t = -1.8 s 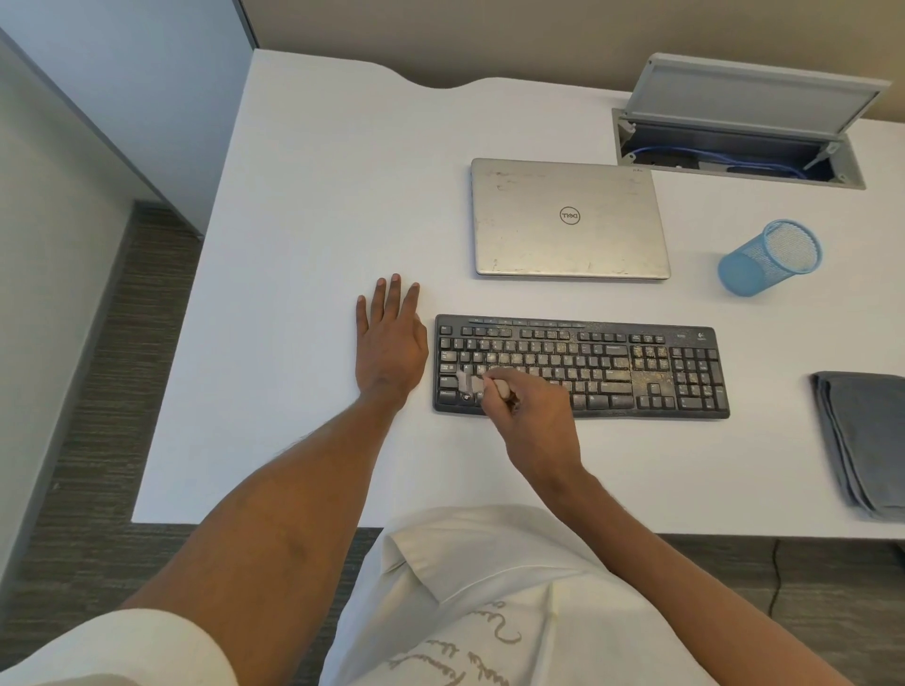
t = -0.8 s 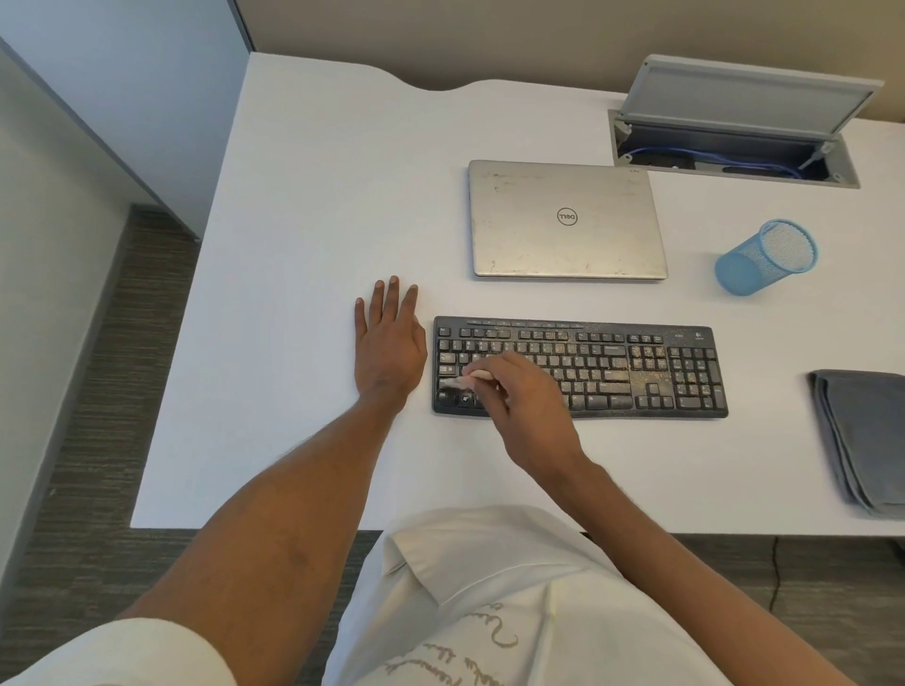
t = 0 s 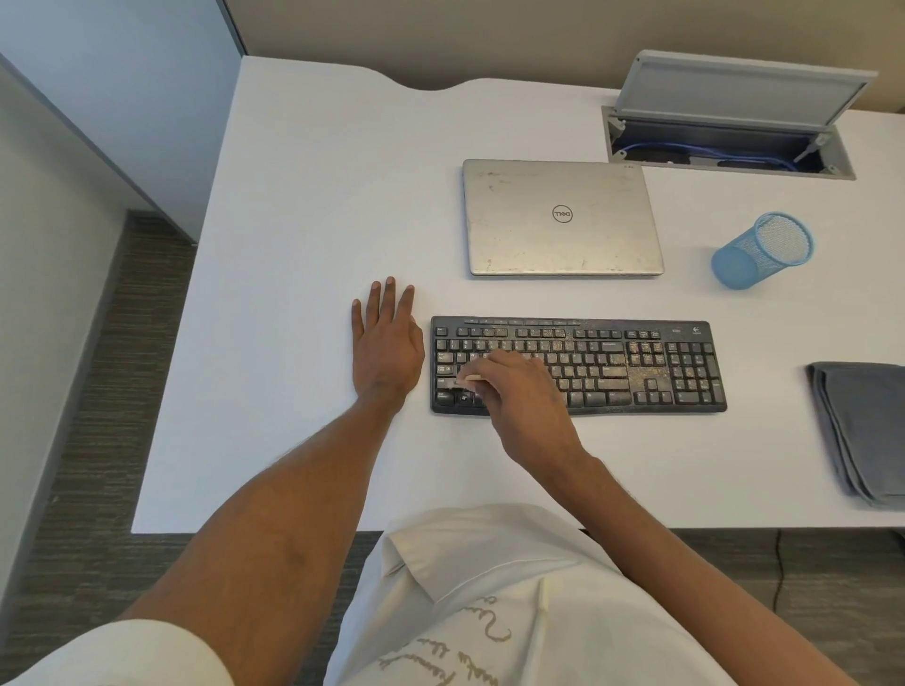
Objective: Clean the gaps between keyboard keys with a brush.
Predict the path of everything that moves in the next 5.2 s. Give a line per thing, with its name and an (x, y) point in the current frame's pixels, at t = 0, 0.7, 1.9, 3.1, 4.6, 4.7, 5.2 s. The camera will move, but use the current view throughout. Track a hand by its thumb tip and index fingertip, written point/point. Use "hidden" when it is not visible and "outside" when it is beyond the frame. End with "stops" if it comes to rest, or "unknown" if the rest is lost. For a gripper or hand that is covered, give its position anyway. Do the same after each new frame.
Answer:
small cleaning brush: (468, 380) (485, 384) (507, 410) (525, 305) (489, 290) (487, 296) (539, 291)
right hand: (473, 378)/(463, 381) (495, 387)/(493, 398) (512, 398)/(521, 421) (532, 299)/(523, 298) (502, 277)/(491, 285) (505, 283)/(491, 292) (553, 278)/(540, 286)

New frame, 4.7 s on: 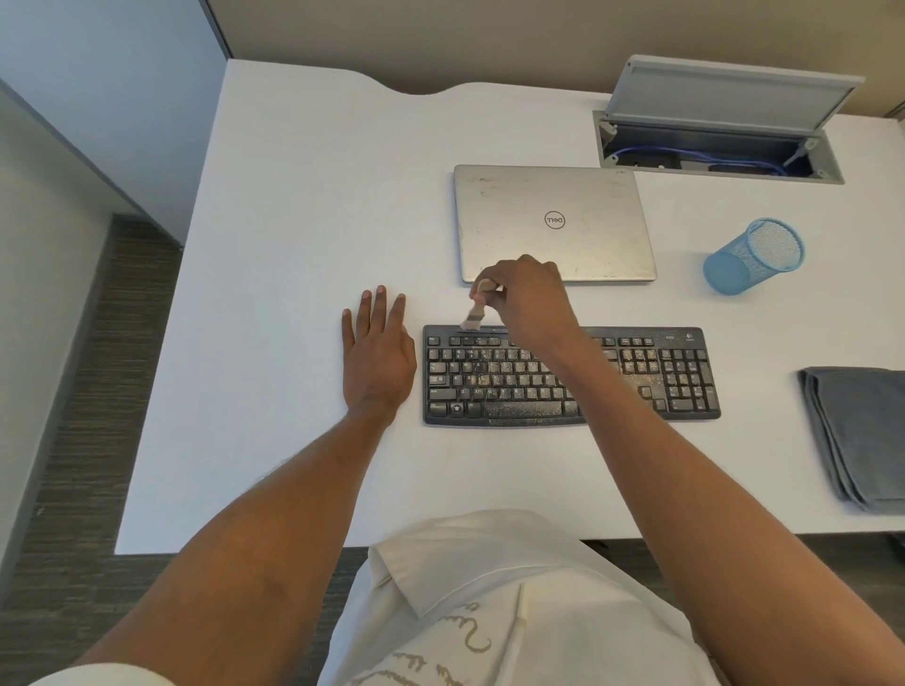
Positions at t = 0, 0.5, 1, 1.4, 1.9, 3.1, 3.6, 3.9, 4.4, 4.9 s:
small cleaning brush: (479, 306) (532, 300) (546, 320) (485, 313) (520, 303) (484, 326) (475, 323) (499, 332) (477, 330) (488, 316)
right hand: (498, 293)/(483, 301) (546, 288)/(533, 295) (573, 313)/(552, 319) (498, 298)/(485, 308) (532, 288)/(524, 311) (491, 309)/(482, 319) (485, 308)/(474, 321) (526, 331)/(505, 333) (509, 322)/(488, 331) (502, 297)/(496, 327)

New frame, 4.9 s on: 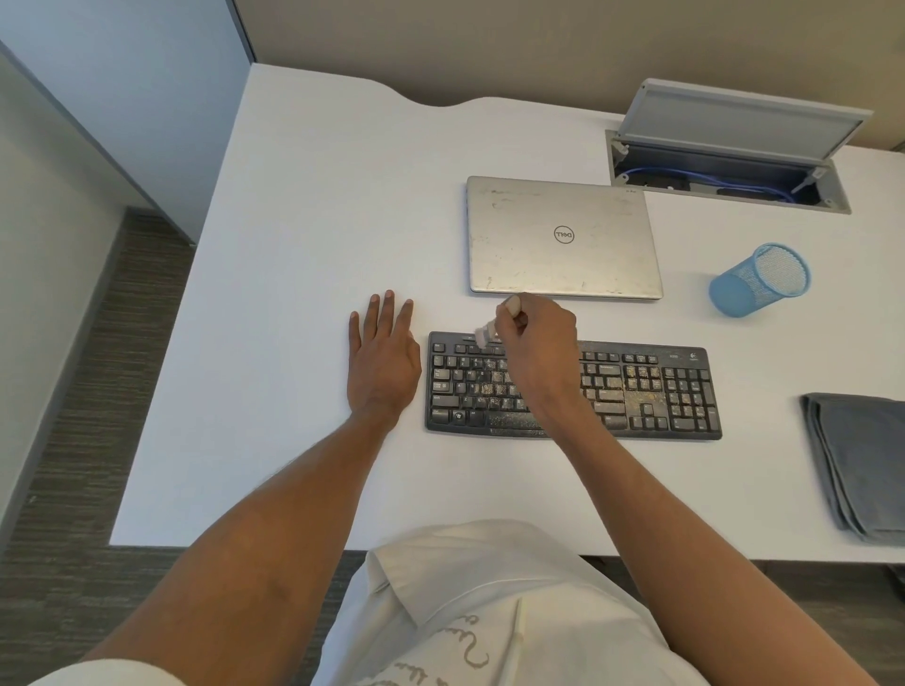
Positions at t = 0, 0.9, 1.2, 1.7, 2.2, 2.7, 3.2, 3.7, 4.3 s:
small cleaning brush: (495, 325) (510, 345) (507, 334) (508, 334) (487, 341) (507, 339) (501, 359) (501, 386) (512, 371)
right hand: (510, 307)/(503, 337) (527, 316)/(522, 344) (520, 323)/(517, 353) (520, 321)/(516, 350) (500, 326)/(497, 355) (521, 328)/(512, 351) (517, 343)/(513, 369) (513, 363)/(512, 391) (525, 357)/(518, 377)

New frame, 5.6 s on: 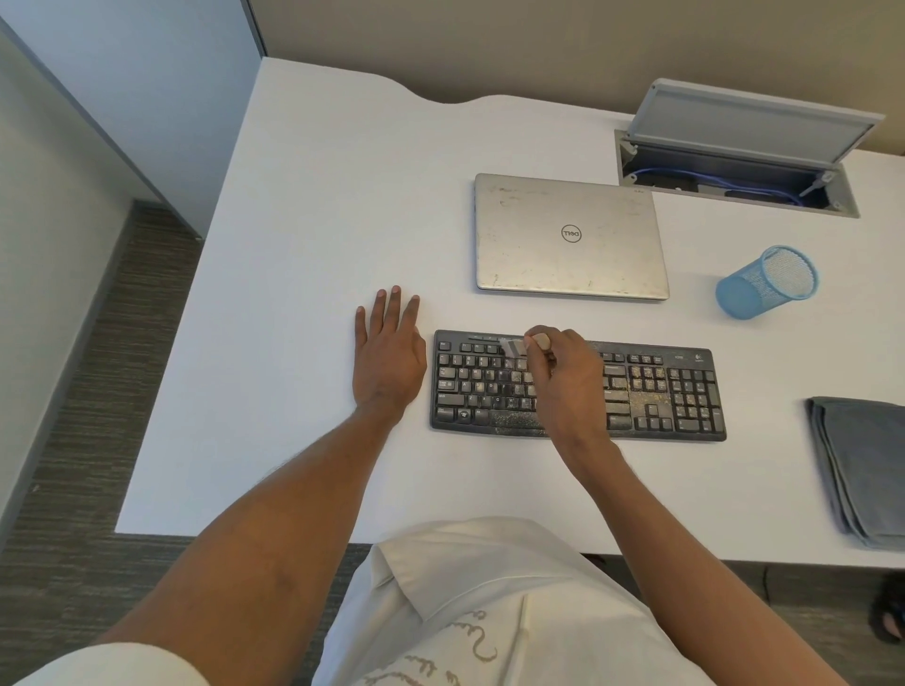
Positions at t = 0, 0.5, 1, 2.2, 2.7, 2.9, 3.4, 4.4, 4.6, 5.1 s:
small cleaning brush: (525, 345) (529, 351) (525, 352) (474, 354) (521, 356) (467, 361) (506, 358) (500, 367) (532, 367) (498, 376)
right hand: (537, 340)/(526, 354) (545, 339)/(533, 358) (540, 341)/(531, 358) (487, 339)/(474, 344) (535, 349)/(517, 349) (481, 348)/(471, 354) (525, 347)/(509, 352) (515, 357)/(502, 359) (552, 360)/(535, 362) (522, 367)/(507, 371)

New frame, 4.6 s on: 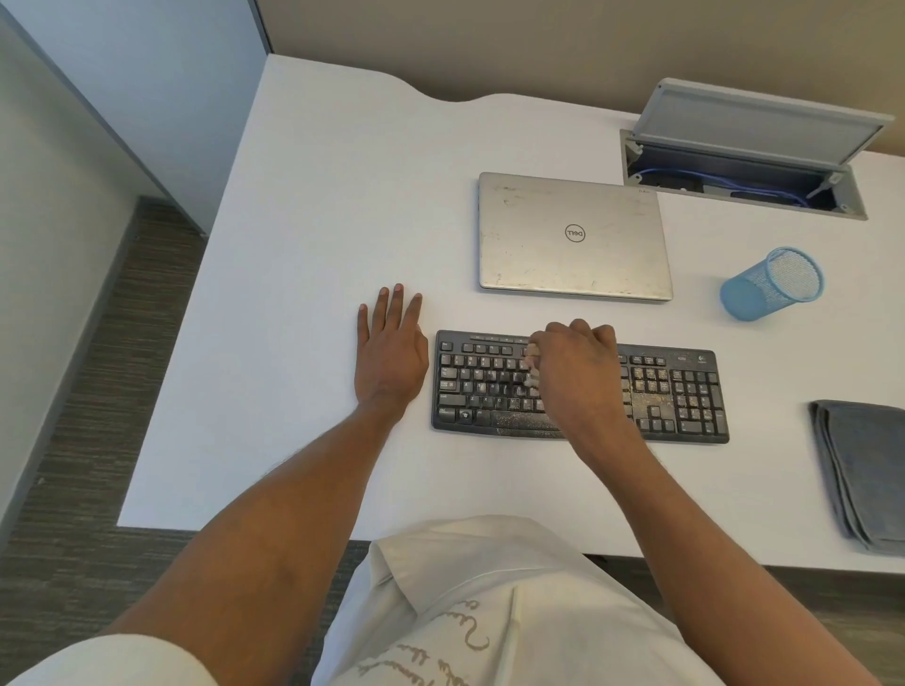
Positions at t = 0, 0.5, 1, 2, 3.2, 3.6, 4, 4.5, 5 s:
small cleaning brush: (533, 366) (499, 375) (478, 381) (554, 387) (523, 399) (506, 381) (516, 376) (531, 395) (509, 423)
right hand: (554, 360)/(537, 361) (523, 366)/(508, 371) (492, 370)/(481, 377) (571, 381)/(556, 382) (538, 387)/(526, 395) (520, 370)/(518, 395) (531, 365)/(522, 385) (541, 383)/(535, 405) (519, 410)/(521, 437)

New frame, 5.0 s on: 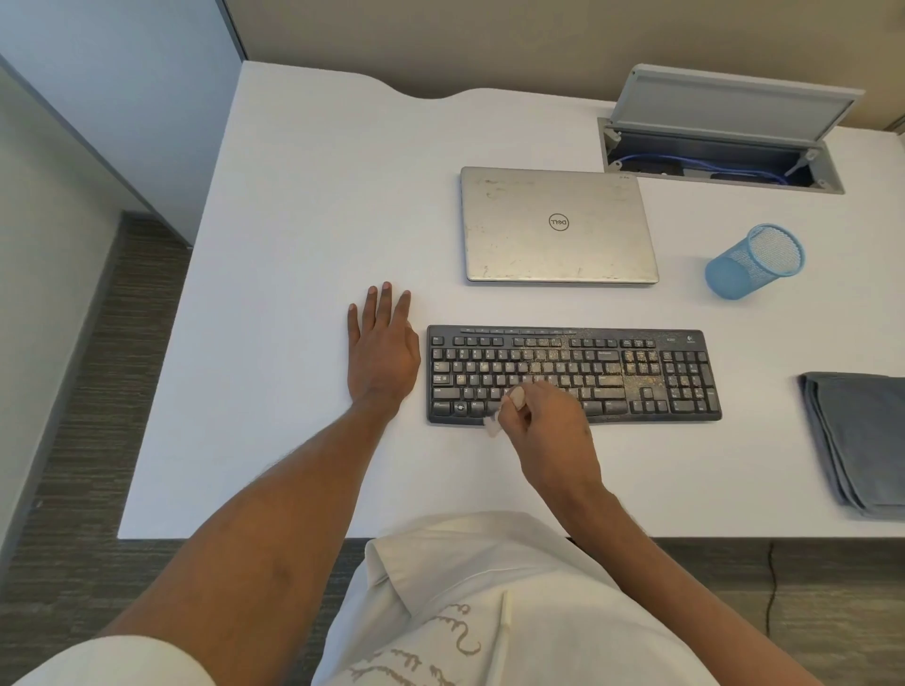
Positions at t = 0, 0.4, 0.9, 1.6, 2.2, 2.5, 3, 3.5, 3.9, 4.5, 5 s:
small cleaning brush: (503, 412) (502, 415) (478, 412) (503, 415) (523, 410) (595, 408) (535, 420) (508, 424) (532, 425) (562, 416) (559, 412)
left hand: (401, 327)/(399, 293) (400, 327)/(400, 293) (400, 327)/(400, 294) (400, 327)/(400, 295) (401, 328)/(401, 294) (400, 328)/(400, 294) (399, 328)/(399, 295) (400, 327)/(400, 294) (400, 327)/(399, 294) (398, 330)/(398, 299) (402, 379)/(396, 343)
right hand: (513, 398)/(517, 424) (509, 403)/(511, 428) (488, 407)/(484, 415) (514, 410)/(510, 418) (535, 402)/(529, 406) (612, 398)/(602, 418) (547, 416)/(538, 415) (511, 418)/(505, 423) (550, 420)/(546, 423) (579, 413)/(574, 415) (569, 411)/(564, 411)

